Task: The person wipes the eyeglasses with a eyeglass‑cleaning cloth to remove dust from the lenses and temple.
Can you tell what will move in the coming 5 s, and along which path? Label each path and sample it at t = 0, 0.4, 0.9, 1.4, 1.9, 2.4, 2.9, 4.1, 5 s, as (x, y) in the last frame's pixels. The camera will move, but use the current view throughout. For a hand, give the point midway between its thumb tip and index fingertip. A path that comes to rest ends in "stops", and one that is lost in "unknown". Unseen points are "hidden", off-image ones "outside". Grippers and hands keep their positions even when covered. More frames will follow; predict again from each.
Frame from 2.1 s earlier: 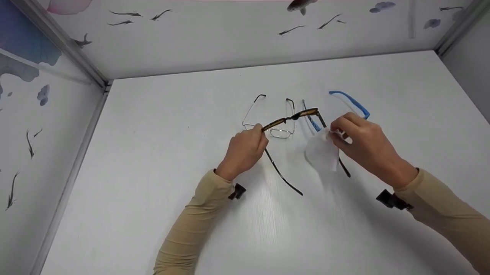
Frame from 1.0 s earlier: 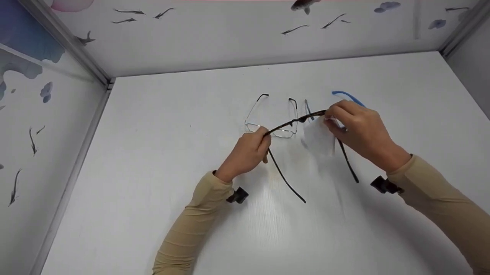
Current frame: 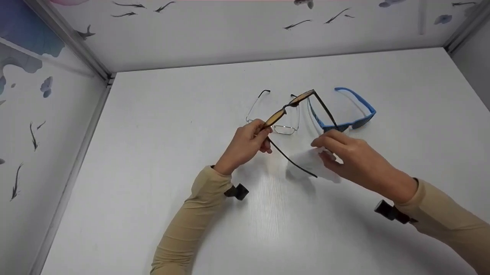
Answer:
black glasses with orange lenses: (288, 106) (287, 104) (297, 112) (301, 113) (286, 103) (272, 95) (265, 95) (292, 110) (279, 103)
white cleaning cloth: (315, 163) (300, 172) (289, 158) (292, 156) (299, 167) (305, 175) (304, 182) (279, 164) (289, 167)
left hand: (276, 134) (275, 132) (283, 137) (286, 137) (272, 127) (260, 121) (253, 121) (276, 132) (263, 126)
right hand: (321, 153) (312, 164) (294, 151) (289, 144) (304, 165) (313, 171) (308, 177) (280, 141) (298, 167)

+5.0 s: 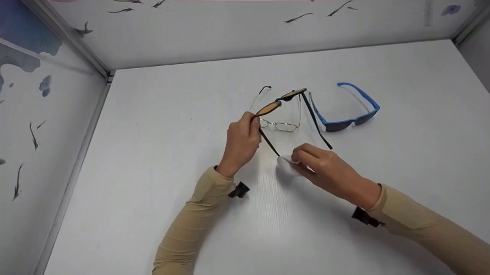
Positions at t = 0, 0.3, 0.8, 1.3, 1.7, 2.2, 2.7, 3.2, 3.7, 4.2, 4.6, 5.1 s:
black glasses with orange lenses: (279, 100) (264, 92) (222, 73) (216, 95) (214, 122) (208, 126) stops
silver wire-frame glasses: (273, 124) (273, 124) (273, 124) (273, 124) (273, 124) (273, 124) (273, 124) (273, 124) (265, 123) (273, 126) (291, 123) (309, 93)
white cleaning cloth: (290, 165) (292, 172) (324, 141) (338, 142) (338, 144) (339, 147) (341, 144) (336, 146) (333, 146) (336, 148) (337, 147) (328, 129)
left hand: (263, 123) (249, 119) (214, 106) (192, 112) (188, 126) (185, 128) (184, 131) (239, 116) (246, 118) (253, 126) (267, 126) (292, 129)
right hand: (299, 166) (310, 163) (338, 130) (354, 125) (355, 134) (355, 133) (350, 127) (344, 127) (339, 130) (343, 129) (344, 129) (340, 111)

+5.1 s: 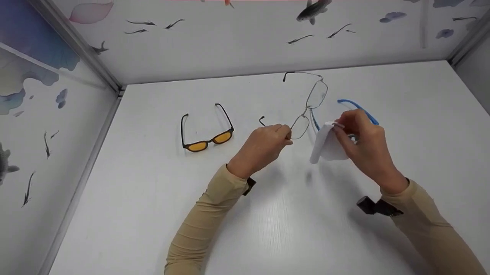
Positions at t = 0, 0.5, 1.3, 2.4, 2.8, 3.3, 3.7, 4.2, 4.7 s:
silver wire-frame glasses: (308, 109) (313, 108) (309, 110) (311, 116) (315, 122) (315, 121) (315, 122) (318, 128) (321, 131)
white cleaning cloth: (327, 144) (318, 122) (306, 117) (298, 129) (301, 125) (306, 123) (311, 125) (315, 128) (325, 130)
left hand: (292, 142) (302, 143) (298, 143) (301, 148) (303, 151) (302, 152) (303, 152) (305, 155) (307, 159)
right hand: (338, 126) (315, 111) (308, 129) (304, 138) (307, 136) (310, 136) (314, 137) (319, 139) (331, 141)

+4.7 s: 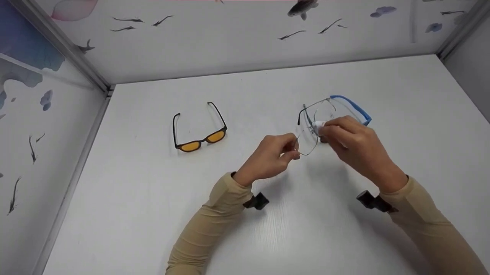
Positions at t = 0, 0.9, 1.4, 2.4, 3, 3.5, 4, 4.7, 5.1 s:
silver wire-frame glasses: (315, 128) (319, 138) (315, 133) (318, 138) (304, 123) (301, 111) (303, 108) (309, 119) (311, 121)
white cleaning cloth: (318, 127) (343, 125) (340, 128) (334, 126) (326, 135) (300, 135) (298, 129) (299, 134) (295, 128)
left hand: (301, 157) (302, 164) (299, 163) (301, 166) (290, 154) (293, 146) (295, 142) (290, 145) (292, 149)
right hand: (324, 138) (341, 123) (342, 121) (335, 128) (329, 126) (313, 134) (312, 131) (305, 137) (300, 133)

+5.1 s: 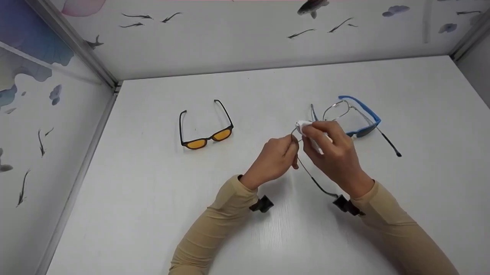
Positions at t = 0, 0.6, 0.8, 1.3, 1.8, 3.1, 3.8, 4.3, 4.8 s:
silver wire-frame glasses: (319, 121) (316, 123) (313, 120) (314, 118) (321, 113) (317, 119) (308, 120) stops
white cleaning cloth: (303, 128) (296, 130) (297, 131) (300, 126) (310, 116) (308, 127) (316, 109) (321, 113) (316, 111)
left hand: (299, 150) (301, 149) (297, 147) (298, 145) (305, 143) (297, 144) (290, 146) (293, 150) (294, 148)
right hand: (308, 133) (301, 136) (303, 137) (305, 131) (310, 125) (312, 136) (321, 115) stops

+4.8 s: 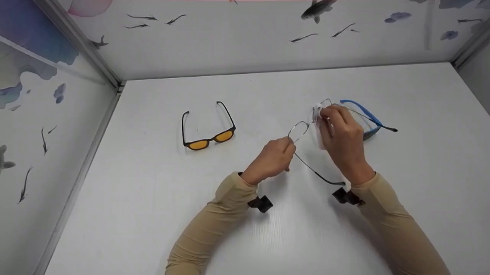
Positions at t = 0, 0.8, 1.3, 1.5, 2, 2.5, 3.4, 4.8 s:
silver wire-frame glasses: (312, 122) (317, 131) (319, 132) (316, 130) (308, 127) (296, 118) (287, 114) (307, 131)
white cleaning cloth: (318, 115) (330, 113) (336, 114) (325, 120) (320, 141) (332, 151) (347, 157) (330, 130)
left hand: (296, 151) (300, 159) (302, 159) (302, 157) (291, 151) (278, 143) (271, 137) (284, 149)
right hand: (325, 117) (333, 119) (337, 120) (330, 124) (325, 142) (337, 151) (358, 151) (343, 121)

